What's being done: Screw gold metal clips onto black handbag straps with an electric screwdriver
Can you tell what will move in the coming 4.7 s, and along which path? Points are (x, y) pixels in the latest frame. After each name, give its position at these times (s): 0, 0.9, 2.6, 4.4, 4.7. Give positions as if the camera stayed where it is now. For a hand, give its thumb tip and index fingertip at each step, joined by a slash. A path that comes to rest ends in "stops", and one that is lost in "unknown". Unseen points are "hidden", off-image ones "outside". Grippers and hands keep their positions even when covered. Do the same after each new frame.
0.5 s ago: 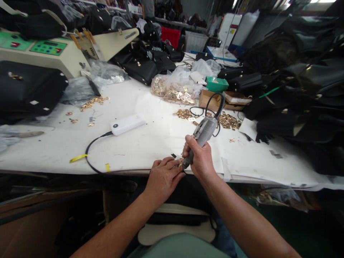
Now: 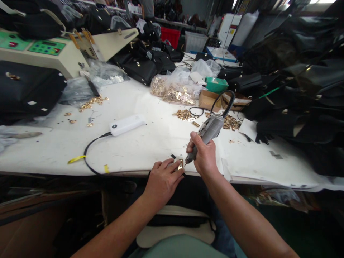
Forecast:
gray electric screwdriver: (206, 136) (184, 144) (180, 143) stops
black handbag: (178, 206) (180, 206) (228, 192) hidden hidden
gold metal clip: (181, 164) hidden (206, 164) hidden hidden
right hand: (192, 134)/(192, 143) (169, 155)/(177, 158) (252, 252)/(223, 195) (122, 128)/(122, 128) (142, 113)/(141, 115)

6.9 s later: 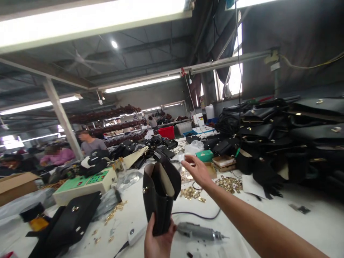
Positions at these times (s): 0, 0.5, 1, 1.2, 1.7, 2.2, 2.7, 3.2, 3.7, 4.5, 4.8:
black handbag: (160, 195) outside outside outside outside outside outside outside outside outside outside
gold metal clip: hidden hidden hidden hidden hidden hidden (201, 199) (201, 200) (197, 203) (192, 235) (191, 245)
right hand: (183, 163)/(184, 159) (186, 228)/(188, 234) outside outside outside outside (207, 202)/(206, 201) (204, 203)/(203, 202) (197, 204)/(198, 206) (192, 237)/(190, 231) (192, 243)/(190, 243)

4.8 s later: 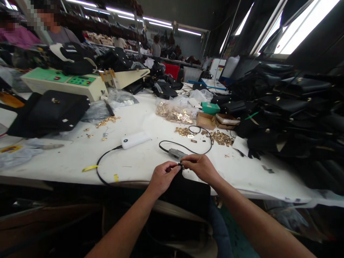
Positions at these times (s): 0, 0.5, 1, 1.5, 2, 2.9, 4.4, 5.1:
black handbag: (182, 209) (180, 211) (180, 211) (185, 212) (184, 223) (185, 214) stops
gold metal clip: (181, 164) (180, 166) (181, 166) (184, 166) (183, 178) (184, 171) stops
left hand: (179, 167)/(180, 167) (179, 167)/(181, 164) (180, 166)/(183, 166) (183, 167)/(184, 169) (179, 189)/(178, 191) (180, 184)/(183, 180) (181, 183)/(185, 178) (182, 187)/(185, 182)
right hand: (183, 163)/(180, 163) (181, 167)/(178, 165) (183, 166)/(178, 166) (188, 168)/(182, 167) (186, 176)/(182, 176) (188, 171)/(183, 171) (186, 175)/(183, 170) (187, 175)/(183, 170)

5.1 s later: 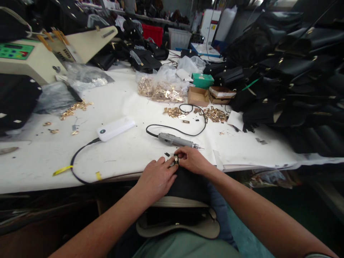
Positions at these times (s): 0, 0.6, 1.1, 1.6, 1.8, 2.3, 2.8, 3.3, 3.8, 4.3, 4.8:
black handbag: (180, 199) (181, 182) (181, 182) (182, 182) (182, 182) (181, 201) (180, 200) (180, 200) (180, 199) (180, 197) (181, 193)
gold metal backing plate: hidden hidden hidden hidden (210, 121) (176, 158) (175, 160) (176, 161) (175, 157) stops
right hand: (180, 161)/(175, 156) (199, 150)/(194, 147) (217, 120)/(218, 121) (218, 119)/(216, 118) (214, 121)/(210, 120) (179, 155)/(174, 153) (176, 154)/(172, 154) (177, 154)/(173, 155) (179, 154)/(176, 155) stops

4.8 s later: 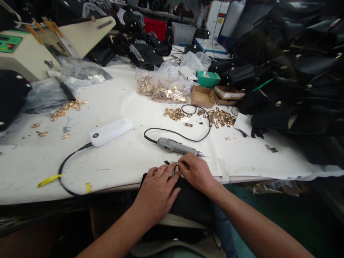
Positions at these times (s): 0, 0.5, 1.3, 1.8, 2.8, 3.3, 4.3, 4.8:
gray electric screwdriver: (178, 148) (178, 148) (178, 148) (178, 148) (178, 148) (178, 148) (178, 148) (242, 116)
black handbag: (182, 214) (182, 206) (182, 208) (182, 209) (183, 208) (184, 199) (182, 199) (186, 192)
right hand: (180, 163)/(179, 166) (181, 163)/(180, 166) (181, 163)/(179, 166) (180, 164)/(179, 165) (180, 164)/(178, 166) (193, 156)/(189, 154) (185, 151)/(187, 140) (240, 118)/(234, 118)

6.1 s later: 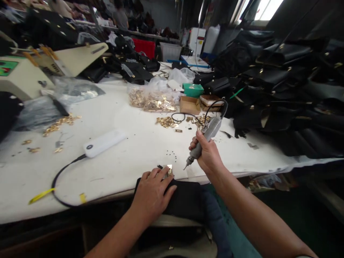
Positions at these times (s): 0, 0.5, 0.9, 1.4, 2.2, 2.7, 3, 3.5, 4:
gray electric screwdriver: (204, 141) (186, 149) (186, 149) (187, 150) (188, 150) stops
right hand: (199, 131)/(198, 137) (178, 143)/(179, 150) (177, 144)/(178, 151) (178, 146)/(179, 150) (179, 146)/(180, 153) stops

